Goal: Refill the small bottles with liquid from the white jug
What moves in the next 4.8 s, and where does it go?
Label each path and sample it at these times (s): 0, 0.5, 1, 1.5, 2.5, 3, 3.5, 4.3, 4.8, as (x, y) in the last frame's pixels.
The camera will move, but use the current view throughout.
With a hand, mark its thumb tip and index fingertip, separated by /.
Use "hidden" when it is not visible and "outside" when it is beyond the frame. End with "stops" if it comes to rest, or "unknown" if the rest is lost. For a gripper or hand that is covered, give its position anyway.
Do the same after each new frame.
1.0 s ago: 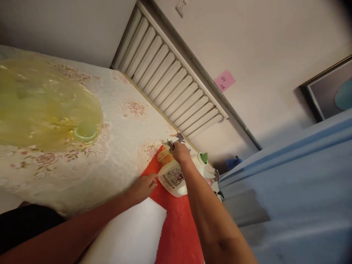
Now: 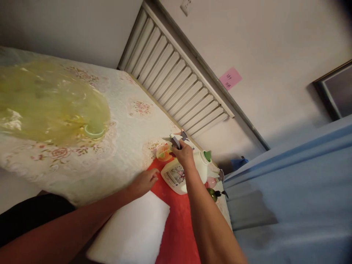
clear yellow ribbed bottle: (164, 153) (185, 209) (192, 248) (197, 255) (191, 255) (190, 255) (193, 257) (194, 260) (196, 263)
grey and pale green trigger spray head: (176, 142) (222, 212) (237, 252) (239, 259) (221, 251) (220, 252) (223, 254) (228, 258) (227, 255)
right hand: (174, 148)/(171, 146) (219, 219)/(214, 207) outside/(228, 252) outside/(233, 261) (223, 261)/(215, 248) outside/(214, 246) outside/(217, 255) outside/(224, 263) outside/(222, 258)

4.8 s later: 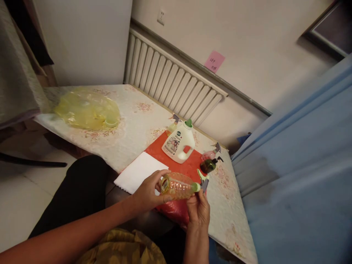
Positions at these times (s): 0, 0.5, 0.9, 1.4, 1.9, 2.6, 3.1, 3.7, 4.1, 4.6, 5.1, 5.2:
clear yellow ribbed bottle: (178, 186) (178, 185) (176, 183) (174, 184) (174, 187) (174, 191) (173, 192) (173, 193) (172, 195) stops
left hand: (173, 196)/(171, 173) (171, 195)/(170, 172) (166, 183)/(166, 173) (166, 187)/(164, 168) (166, 178)/(165, 179) (166, 183)/(166, 184) (165, 181)/(166, 186) (162, 207)/(166, 184) (162, 208)/(167, 187) stops

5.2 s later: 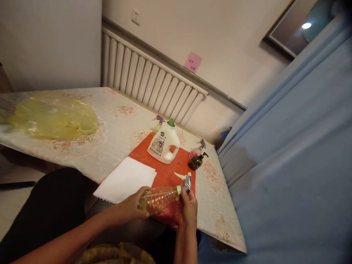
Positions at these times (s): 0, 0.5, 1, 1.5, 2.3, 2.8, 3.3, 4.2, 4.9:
clear yellow ribbed bottle: (158, 199) (157, 199) (157, 199) (156, 201) (155, 203) (155, 204) (155, 205) (153, 206) (153, 209)
grey and pale green trigger spray head: (187, 183) (186, 183) (185, 183) (182, 183) (182, 183) (181, 183) (180, 183) stops
left hand: (147, 216)/(154, 193) (145, 215)/(153, 192) (145, 217)/(154, 188) (145, 219)/(151, 191) (147, 219)/(154, 197) (146, 221)/(155, 197) (146, 222)/(153, 199) (145, 221)/(154, 198) (147, 224)/(153, 203)
right hand: (182, 188)/(182, 189) (181, 188)/(181, 188) (180, 187)/(180, 187) (178, 188)/(178, 188) (178, 189)/(178, 191) (178, 189)/(177, 191) (176, 190)/(176, 191) (175, 190)/(175, 192) (174, 191)/(174, 193)

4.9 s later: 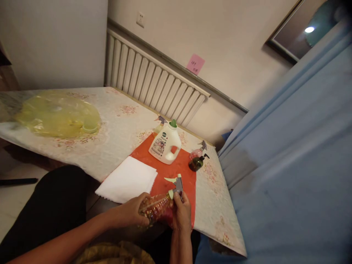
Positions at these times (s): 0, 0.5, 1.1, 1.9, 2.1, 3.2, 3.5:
clear yellow ribbed bottle: (153, 209) (153, 212) (151, 214) (148, 217) (144, 214) (146, 149) (147, 151)
grey and pale green trigger spray head: (178, 185) (178, 185) (176, 185) (176, 183) (182, 179) (173, 167) (171, 170)
left hand: (147, 223)/(154, 203) (147, 222)/(156, 207) (147, 224)/(158, 205) (147, 223)/(155, 211) (143, 219)/(153, 208) (148, 153)/(150, 144) (147, 157)/(150, 147)
right hand: (175, 191)/(174, 194) (175, 192)/(174, 194) (173, 191)/(173, 194) (173, 190)/(173, 192) (180, 186)/(181, 187) (178, 175)/(179, 177) (176, 177)/(177, 180)

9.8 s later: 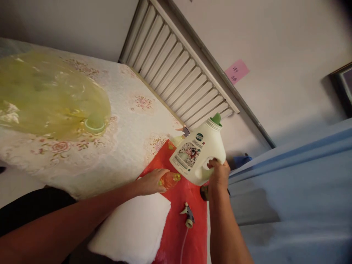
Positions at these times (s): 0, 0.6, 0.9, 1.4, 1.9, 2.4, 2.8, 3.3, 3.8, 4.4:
white jug with green spout: (199, 153) (222, 200) (221, 220) (220, 229) (218, 228) (219, 225) stops
right hand: (211, 161)/(213, 160) (239, 197)/(240, 199) (235, 212)/(232, 210) (233, 217)/(230, 218) (232, 212)/(228, 214) (232, 210)/(228, 210) stops

